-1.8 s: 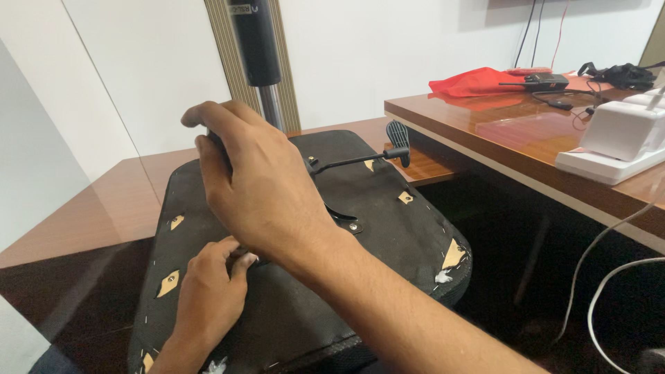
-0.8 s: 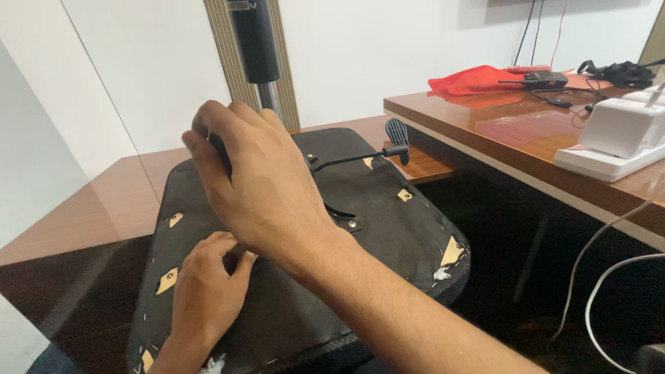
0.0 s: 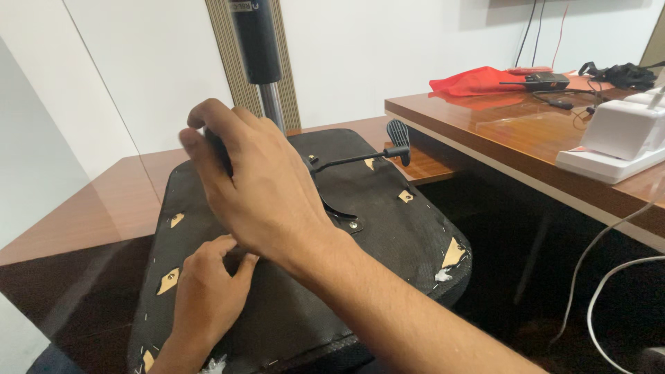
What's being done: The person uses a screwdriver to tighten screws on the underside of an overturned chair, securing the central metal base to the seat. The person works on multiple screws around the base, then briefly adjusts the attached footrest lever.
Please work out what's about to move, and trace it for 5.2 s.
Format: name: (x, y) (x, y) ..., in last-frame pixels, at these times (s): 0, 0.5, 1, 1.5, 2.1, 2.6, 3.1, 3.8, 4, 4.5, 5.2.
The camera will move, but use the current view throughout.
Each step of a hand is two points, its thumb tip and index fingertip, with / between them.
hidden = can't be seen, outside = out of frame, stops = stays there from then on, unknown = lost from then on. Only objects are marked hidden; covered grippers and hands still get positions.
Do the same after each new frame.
right hand: (191, 138)/(198, 128) (206, 140)/(196, 111) (204, 139)/(205, 130) (205, 145)/(203, 124) (204, 138)/(199, 114) (198, 141)/(204, 144) (204, 137)/(196, 119) (215, 145)/(207, 105) (211, 143)/(205, 111) (214, 136)/(205, 96) (208, 143)/(215, 138)

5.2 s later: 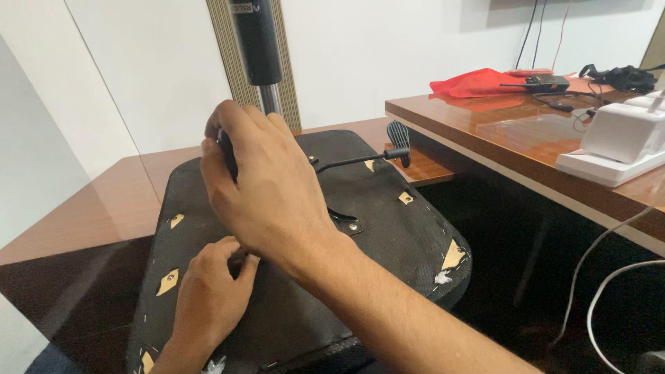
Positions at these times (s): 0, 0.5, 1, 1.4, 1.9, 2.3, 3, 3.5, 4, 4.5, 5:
black-handled screwdriver: (228, 154) (231, 139) (228, 144) (222, 152) (225, 158) (226, 153) (226, 146) (225, 148) (233, 153) (226, 146) (228, 142)
right hand: (210, 143)/(217, 139) (221, 139)/(213, 109) (219, 143)/(209, 114) (211, 146)/(198, 124) (209, 147)/(206, 137) (218, 143)/(209, 107) (220, 146)/(211, 114) (212, 143)/(205, 113) (217, 141)/(211, 127) (212, 142)/(206, 117) (223, 144)/(218, 134)

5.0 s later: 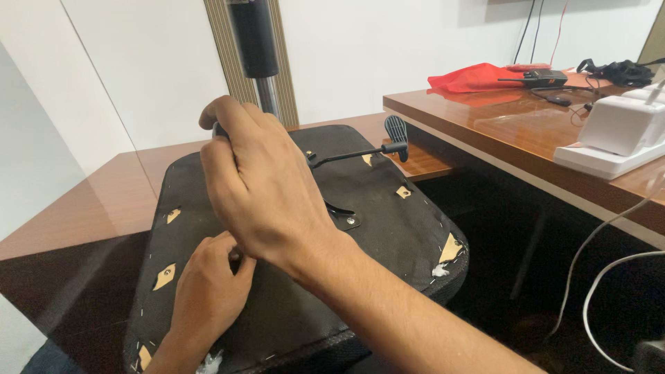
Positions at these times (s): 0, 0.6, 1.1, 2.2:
right hand: (217, 137)/(212, 128) (200, 133)/(196, 121) (218, 143)/(205, 111) (216, 145)/(213, 88)

